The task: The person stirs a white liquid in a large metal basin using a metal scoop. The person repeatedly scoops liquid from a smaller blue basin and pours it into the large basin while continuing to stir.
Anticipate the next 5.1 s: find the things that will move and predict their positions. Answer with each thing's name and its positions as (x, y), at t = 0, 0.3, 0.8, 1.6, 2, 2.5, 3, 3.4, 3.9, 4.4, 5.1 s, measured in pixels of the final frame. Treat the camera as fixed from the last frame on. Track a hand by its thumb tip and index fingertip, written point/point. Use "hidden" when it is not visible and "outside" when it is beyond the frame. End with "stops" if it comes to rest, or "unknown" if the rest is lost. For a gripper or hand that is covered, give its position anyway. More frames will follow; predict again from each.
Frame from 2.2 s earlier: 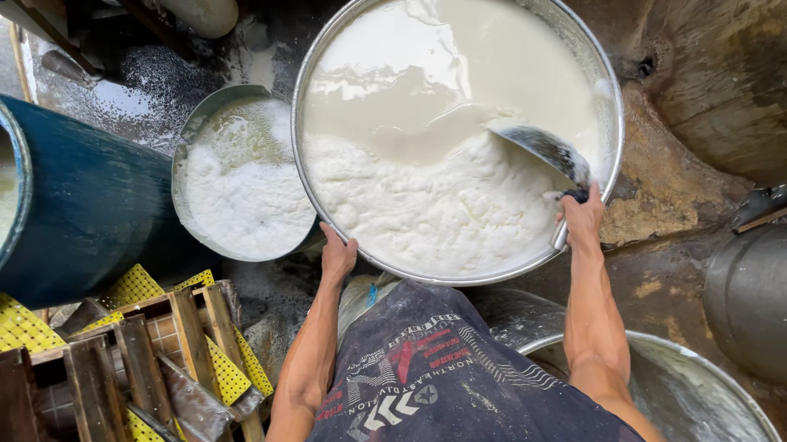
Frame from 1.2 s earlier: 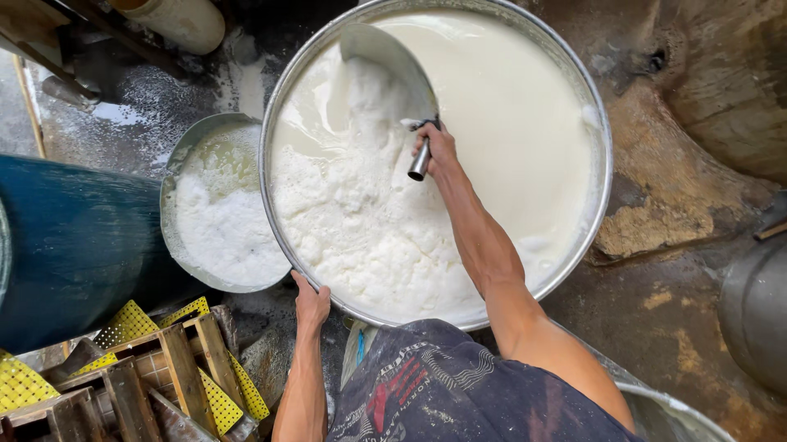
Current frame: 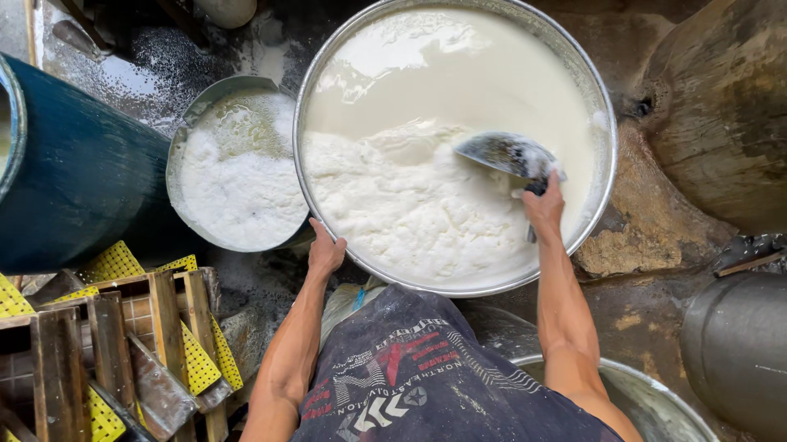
metal scoop: (512, 157) (540, 193) (493, 142) (383, 86) (448, 124) (535, 168) (519, 175) (472, 101) (391, 66) (441, 120) (539, 188)
left hand: (344, 239)/(306, 214) (344, 239)/(308, 216) (339, 243)/(303, 220) (333, 251)/(298, 229) (336, 245)/(300, 223) (343, 237)/(306, 215) (342, 239)/(307, 216) (337, 243)/(302, 222) (333, 249)/(297, 229) (337, 247)/(300, 225) (344, 240)/(307, 216)
right hand: (526, 194)/(555, 167) (542, 240)/(575, 223) (490, 195)/(491, 191) (414, 116)/(425, 88) (468, 152)/(482, 118) (543, 208)/(578, 185) (514, 226)/(530, 214) (473, 153)/(473, 149) (419, 105)/(432, 81) (463, 146)/(475, 109) (542, 229)/(578, 208)

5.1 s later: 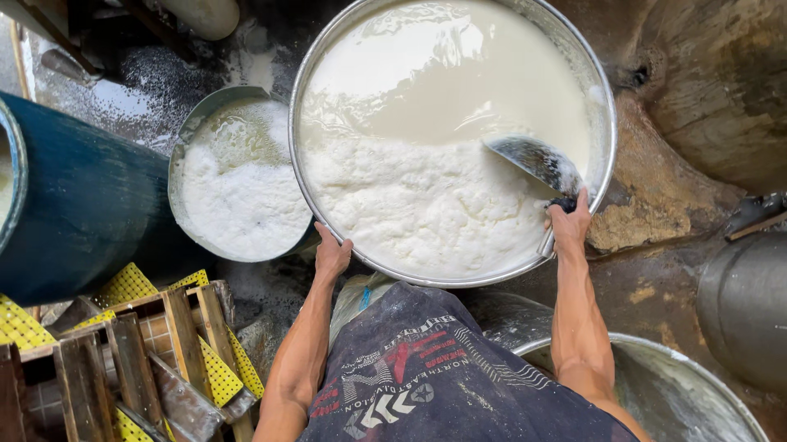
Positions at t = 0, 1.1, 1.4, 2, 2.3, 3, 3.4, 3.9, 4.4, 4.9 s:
metal scoop: (541, 168) (396, 63) (367, 83) (479, 114) (529, 135) (490, 166) (429, 142) (365, 154) (423, 227) (499, 269)
left hand: (350, 240)/(312, 220) (342, 249)/(304, 233) (341, 253)/(304, 236) (346, 245)/(307, 226) (350, 241)/(312, 222) (300, 261)/(279, 243) (274, 283)/(252, 265) (273, 289)/(250, 271) (284, 282)/(264, 262) (301, 274)/(283, 251)
right hand: (548, 210)/(582, 185) (422, 103)/(429, 84) (405, 110)/(411, 78) (504, 142)/(518, 105) (541, 171)/(569, 142) (479, 206)/(517, 194) (425, 183)/(459, 168) (389, 199)/(413, 166) (449, 263)/(472, 224) (527, 306)/(549, 263)

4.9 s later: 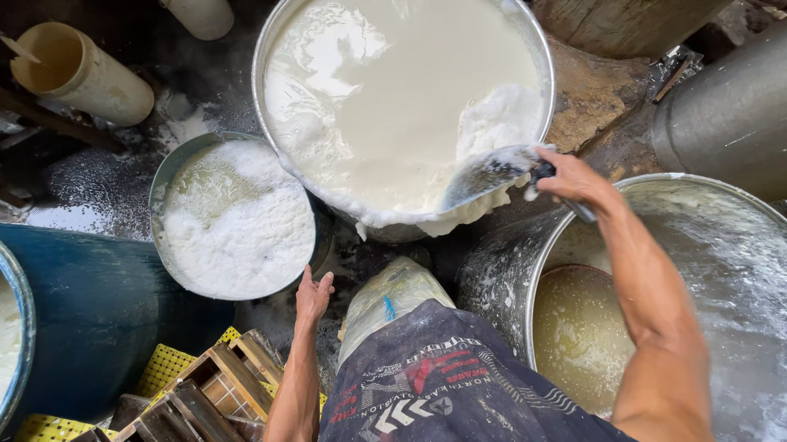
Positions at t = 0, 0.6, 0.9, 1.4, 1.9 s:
metal scoop: (504, 174) (515, 63) (388, 7) (312, 83) (394, 71)
left hand: (332, 273)/(303, 265) (348, 264)/(317, 264) (352, 285)/(318, 293) (378, 339)/(349, 362) (370, 299)/(334, 313)
right hand: (543, 189)/(541, 148) (572, 98)/(573, 48) (428, 42)/(423, 20) (350, 86)/(340, 61) (429, 74)/(414, 43)

